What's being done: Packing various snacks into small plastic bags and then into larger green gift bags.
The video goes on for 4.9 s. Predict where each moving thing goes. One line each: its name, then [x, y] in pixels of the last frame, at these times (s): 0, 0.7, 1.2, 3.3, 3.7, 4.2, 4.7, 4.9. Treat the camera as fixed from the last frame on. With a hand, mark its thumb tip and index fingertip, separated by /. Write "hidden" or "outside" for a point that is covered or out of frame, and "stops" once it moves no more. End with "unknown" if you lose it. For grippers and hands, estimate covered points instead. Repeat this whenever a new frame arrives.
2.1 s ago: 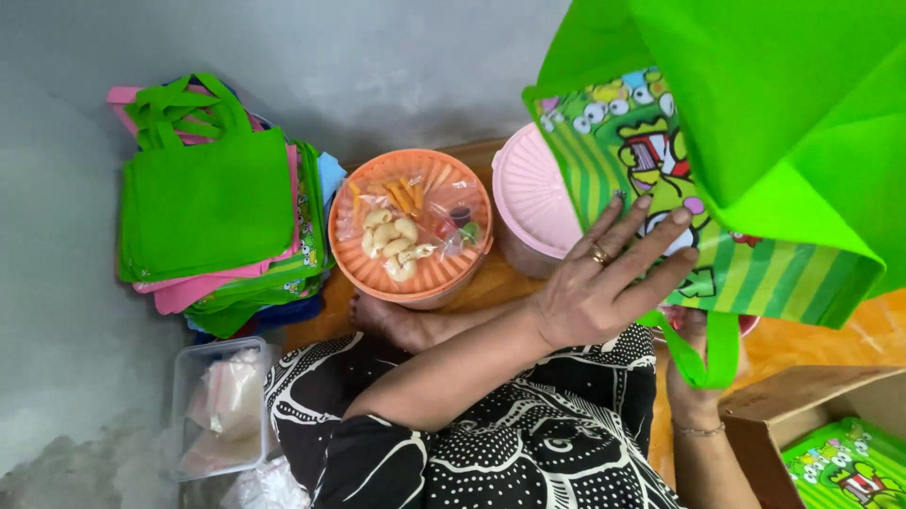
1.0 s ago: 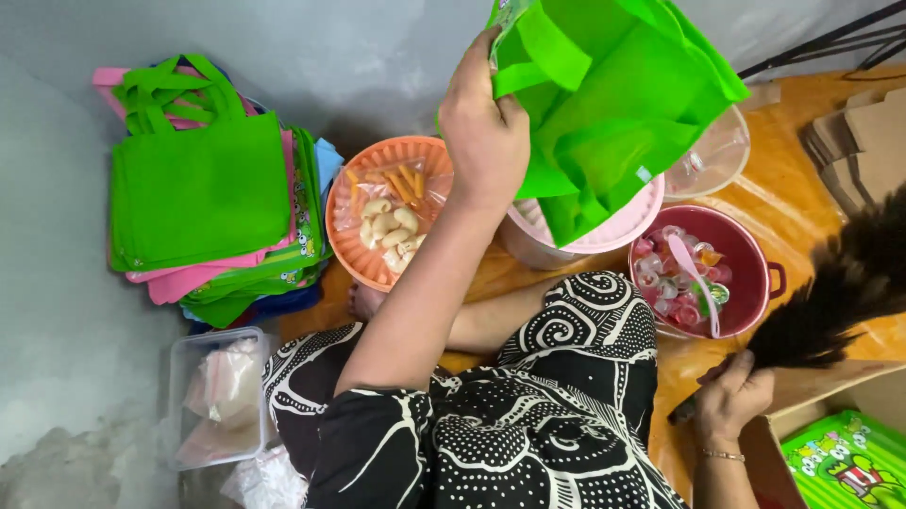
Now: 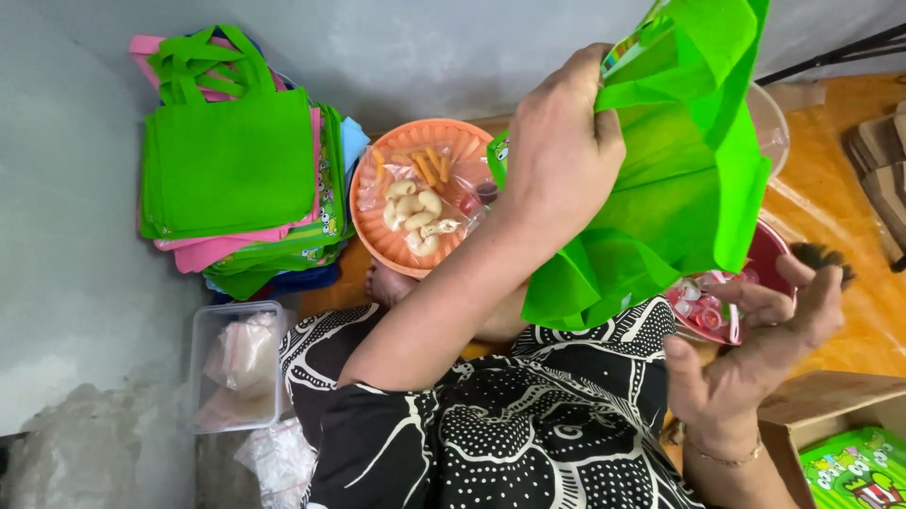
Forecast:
green cartoon gift bag: [658, 177] [654, 327] [600, 278] [625, 303] [627, 307] [637, 302] [619, 310] [625, 302]
left hand: [591, 115]/[614, 64] [488, 321]/[560, 250] [509, 252]/[505, 228] [557, 319]/[571, 274] [530, 317]/[542, 286] [523, 319]/[527, 260] [558, 346]/[562, 271] [567, 354]/[585, 287]
right hand: [678, 321]/[836, 269] [757, 181]/[770, 162] [656, 197]/[658, 181] [749, 402]/[712, 367] [619, 410]/[603, 349] [816, 351]/[819, 341] [727, 325]/[720, 337] [805, 323]/[802, 309]

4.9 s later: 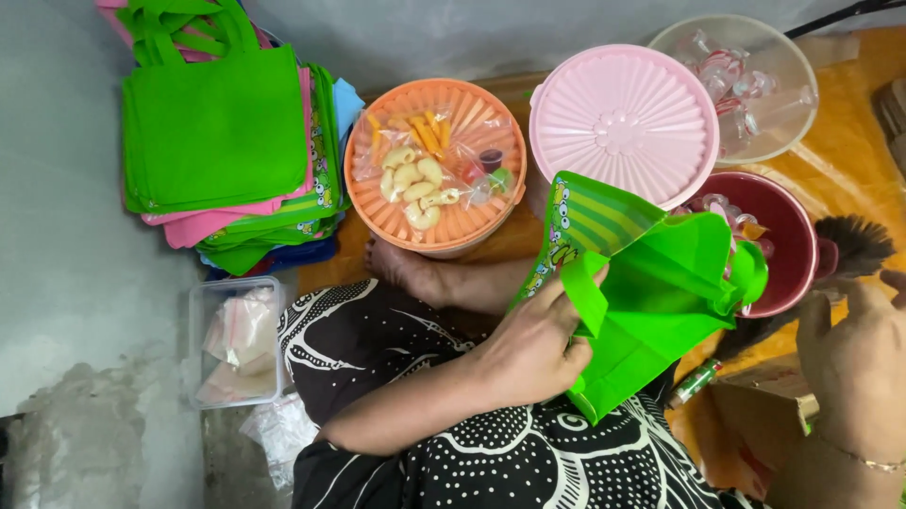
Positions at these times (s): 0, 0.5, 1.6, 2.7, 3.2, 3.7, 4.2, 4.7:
green cartoon gift bag: [644, 283] [607, 268] [562, 294] [552, 299] [559, 280] [580, 290] [578, 283] [555, 306]
packet of pale macaroni snacks: [415, 185] [415, 185] [416, 187] [402, 188] [564, 292] [574, 280] [548, 276] [520, 277]
left hand: [580, 338]/[601, 267] [559, 329]/[589, 276] [537, 323]/[538, 299] [535, 328]/[537, 308] [521, 315]/[527, 240] [536, 317]/[548, 273] [520, 325]/[522, 294] [514, 320]/[504, 300]
right hand: [831, 301]/[828, 285] [550, 273]/[548, 270] [416, 185]/[436, 139] [382, 196]/[402, 165] [577, 314]/[576, 275] [577, 302]/[574, 272] [552, 300]/[562, 295] [468, 206]/[480, 145]

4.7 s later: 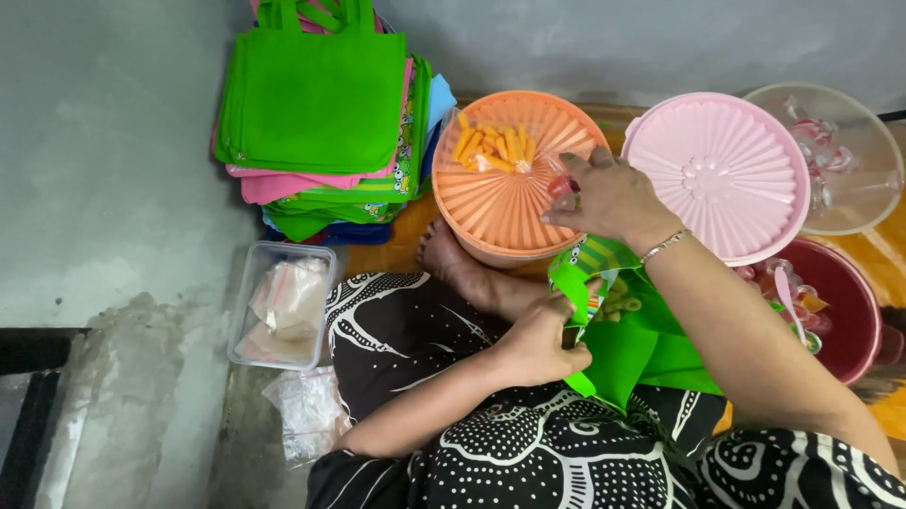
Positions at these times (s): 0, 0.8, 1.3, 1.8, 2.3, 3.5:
green cartoon gift bag: [637, 332] [667, 320] [659, 319] [626, 329] [612, 331] [667, 319]
packet of colorful jelly cups: [565, 192] [614, 300] hidden hidden hidden hidden
left hand: [592, 337]/[582, 316] [582, 318]/[598, 246] [580, 313]/[597, 243] [566, 322]/[585, 256] [560, 320]/[580, 256] [567, 314]/[594, 258]
right hand: [545, 219]/[566, 163] [612, 323]/[615, 308] [581, 335]/[573, 303] [507, 193]/[508, 120] [492, 159]/[498, 123] [586, 282]/[628, 247]

